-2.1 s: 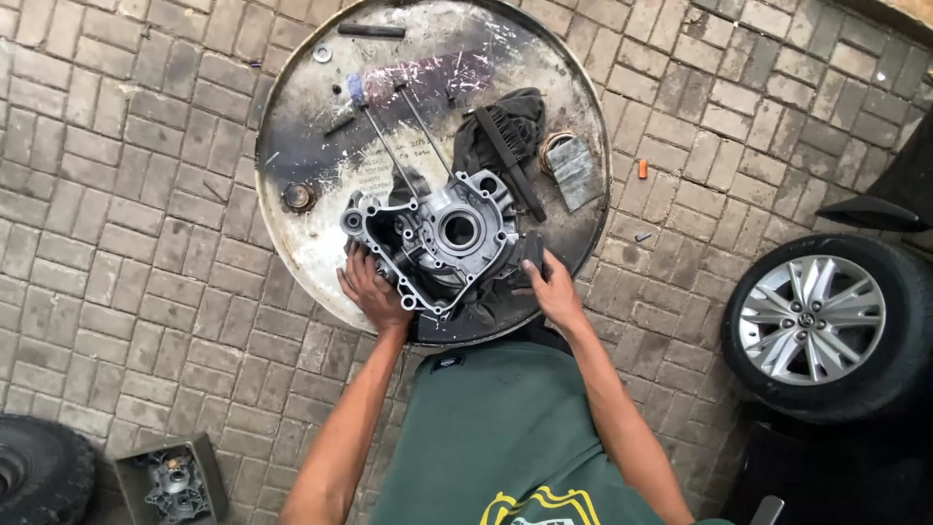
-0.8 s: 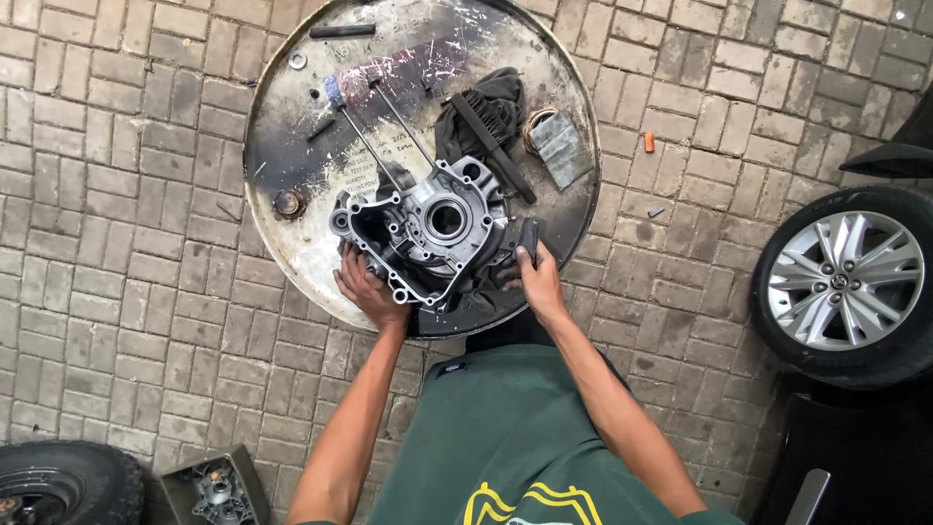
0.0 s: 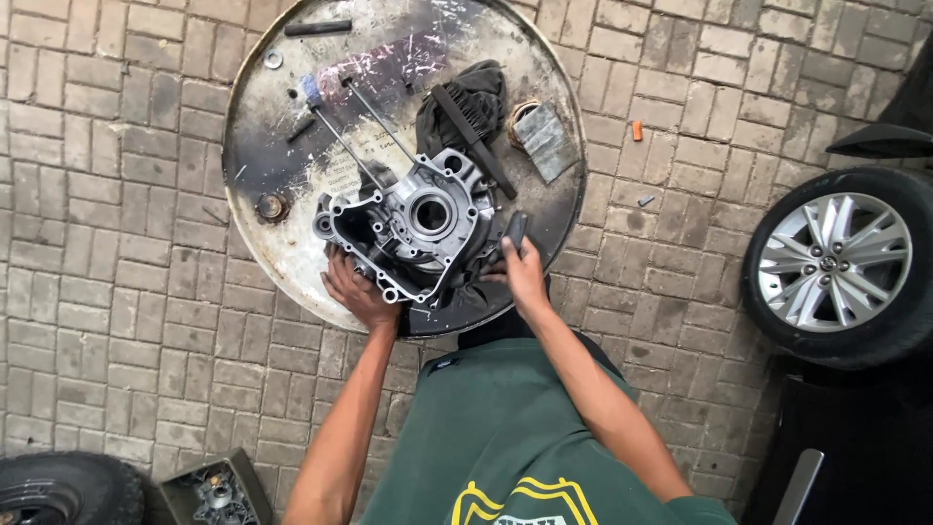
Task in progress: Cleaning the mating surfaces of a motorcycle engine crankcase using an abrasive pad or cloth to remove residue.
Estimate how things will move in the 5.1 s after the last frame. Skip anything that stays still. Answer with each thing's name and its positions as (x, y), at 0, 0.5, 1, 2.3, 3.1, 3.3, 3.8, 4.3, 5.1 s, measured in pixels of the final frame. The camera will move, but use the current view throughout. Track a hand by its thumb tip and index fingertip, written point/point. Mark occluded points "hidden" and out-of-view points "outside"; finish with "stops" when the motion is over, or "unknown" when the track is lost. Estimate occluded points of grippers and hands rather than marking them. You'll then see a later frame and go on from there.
right hand: (508, 238)/(500, 242) (511, 231)/(500, 236) (510, 235)/(499, 243) (512, 254)/(522, 238) (502, 240)/(503, 245) (505, 238)/(506, 243) (507, 238)/(506, 245) (494, 238)/(497, 244) (506, 235)/(505, 236)

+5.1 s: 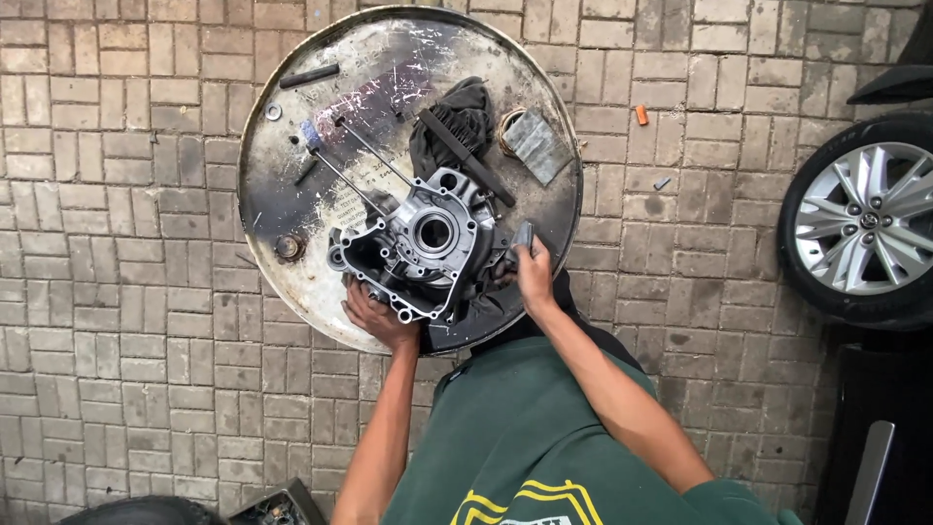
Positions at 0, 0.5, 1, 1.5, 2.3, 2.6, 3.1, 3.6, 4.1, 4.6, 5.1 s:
small dark gray abrasive block: (523, 238) (521, 242) (519, 242) (524, 236) (522, 246) (520, 249) (521, 252) (529, 243) (548, 230) (524, 243) (519, 238)
right hand: (512, 242)/(512, 243) (510, 246)/(508, 256) (510, 244)/(508, 256) (511, 238)/(509, 251) (510, 251)/(513, 249) (506, 251)/(507, 254) (506, 250)/(508, 264) (512, 244)/(518, 258) (512, 237)/(528, 243) (508, 243)/(529, 221) (493, 241)/(527, 224)

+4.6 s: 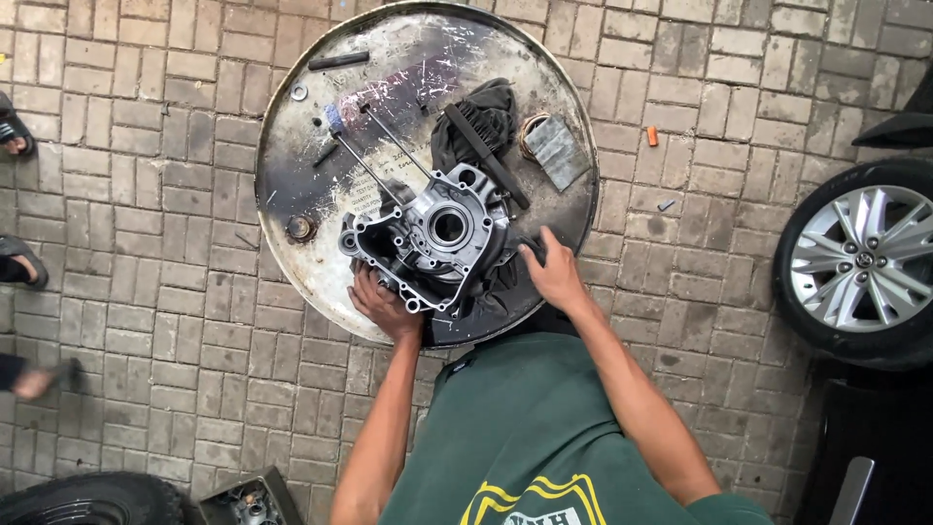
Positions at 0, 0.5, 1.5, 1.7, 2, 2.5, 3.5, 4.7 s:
small dark gray abrasive block: (534, 246) (530, 241) (533, 246) (560, 230) (530, 243) (527, 241) (525, 243) (525, 229)
right hand: (518, 245)/(540, 226) (504, 241)/(538, 228) (526, 238)/(533, 230) (558, 229)/(553, 220) (514, 245)/(528, 234) (507, 243)/(542, 226) (505, 249)/(522, 228) (507, 229)/(519, 219)

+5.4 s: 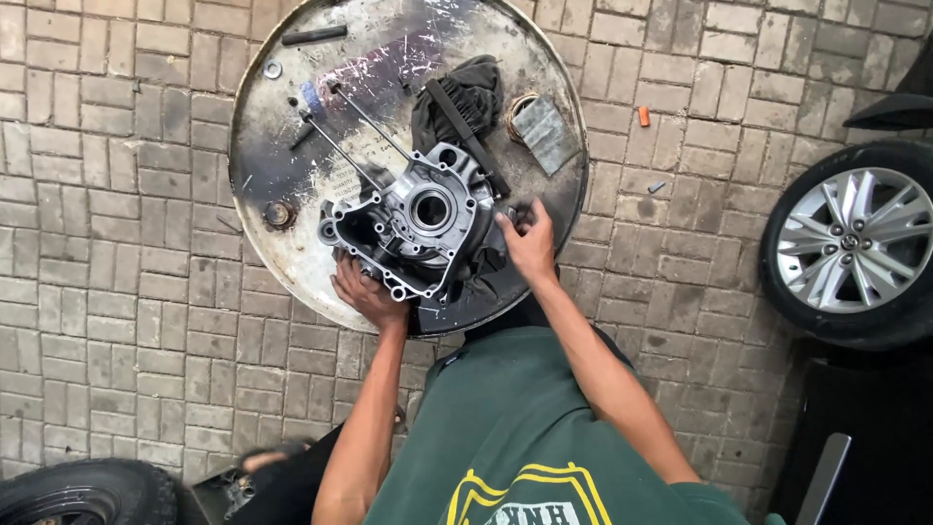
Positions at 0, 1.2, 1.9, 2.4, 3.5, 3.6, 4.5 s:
small dark gray abrasive block: (518, 214) (517, 222) (528, 221) (518, 214) (499, 215) (497, 205) (556, 224)
right hand: (498, 211)/(526, 194) (494, 217)/(511, 209) (509, 225)/(520, 207) (497, 221)/(503, 204) (488, 223)/(488, 201) (489, 217)/(485, 194) (547, 209)/(541, 217)

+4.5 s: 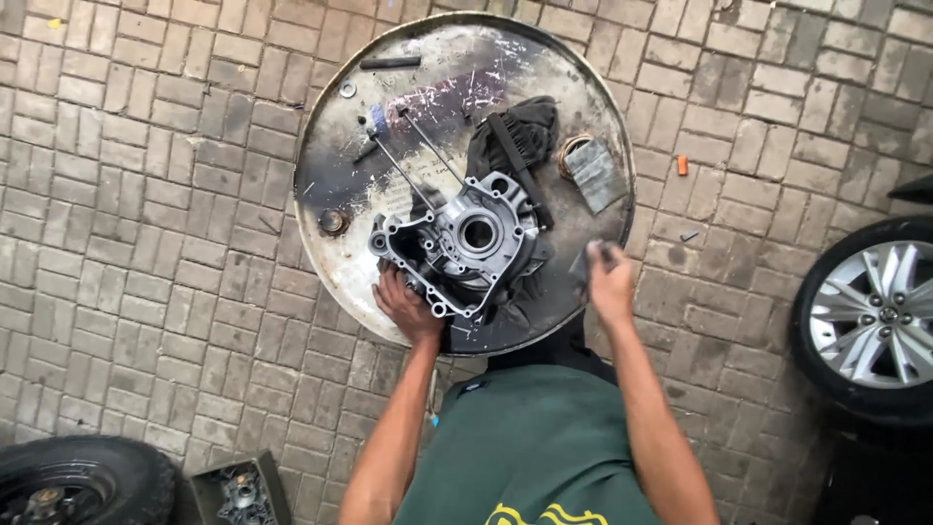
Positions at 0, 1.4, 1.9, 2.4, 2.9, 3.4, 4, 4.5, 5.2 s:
small dark gray abrasive block: (595, 260) (533, 253) (531, 251) (532, 251) (532, 254) (531, 275) (559, 248) (538, 229) (539, 239)
right hand: (588, 244)/(580, 251) (526, 258)/(521, 275) (524, 259)/(519, 270) (530, 256)/(523, 255) (525, 260)/(523, 257) (517, 281)/(515, 282) (553, 252)/(564, 238) (530, 233)/(533, 224) (531, 243)/(533, 233)

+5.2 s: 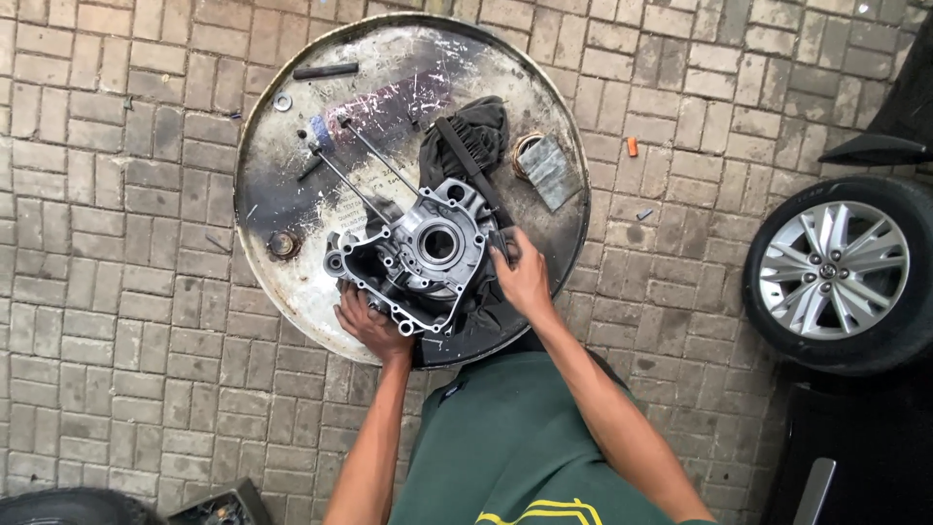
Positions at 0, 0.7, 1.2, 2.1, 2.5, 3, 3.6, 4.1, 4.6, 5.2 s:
small dark gray abrasive block: (500, 244) (492, 230) (511, 233) (498, 229) (497, 233) (498, 223) (499, 231) (499, 228) (500, 225) (503, 222)
right hand: (493, 249)/(494, 238) (483, 234)/(483, 225) (506, 233)/(496, 225) (488, 238)/(490, 236) (484, 240)/(488, 246) (489, 221)/(492, 231) (482, 234)/(485, 240) (482, 235)/(484, 238) (489, 224)/(490, 235) (488, 222)/(490, 226)

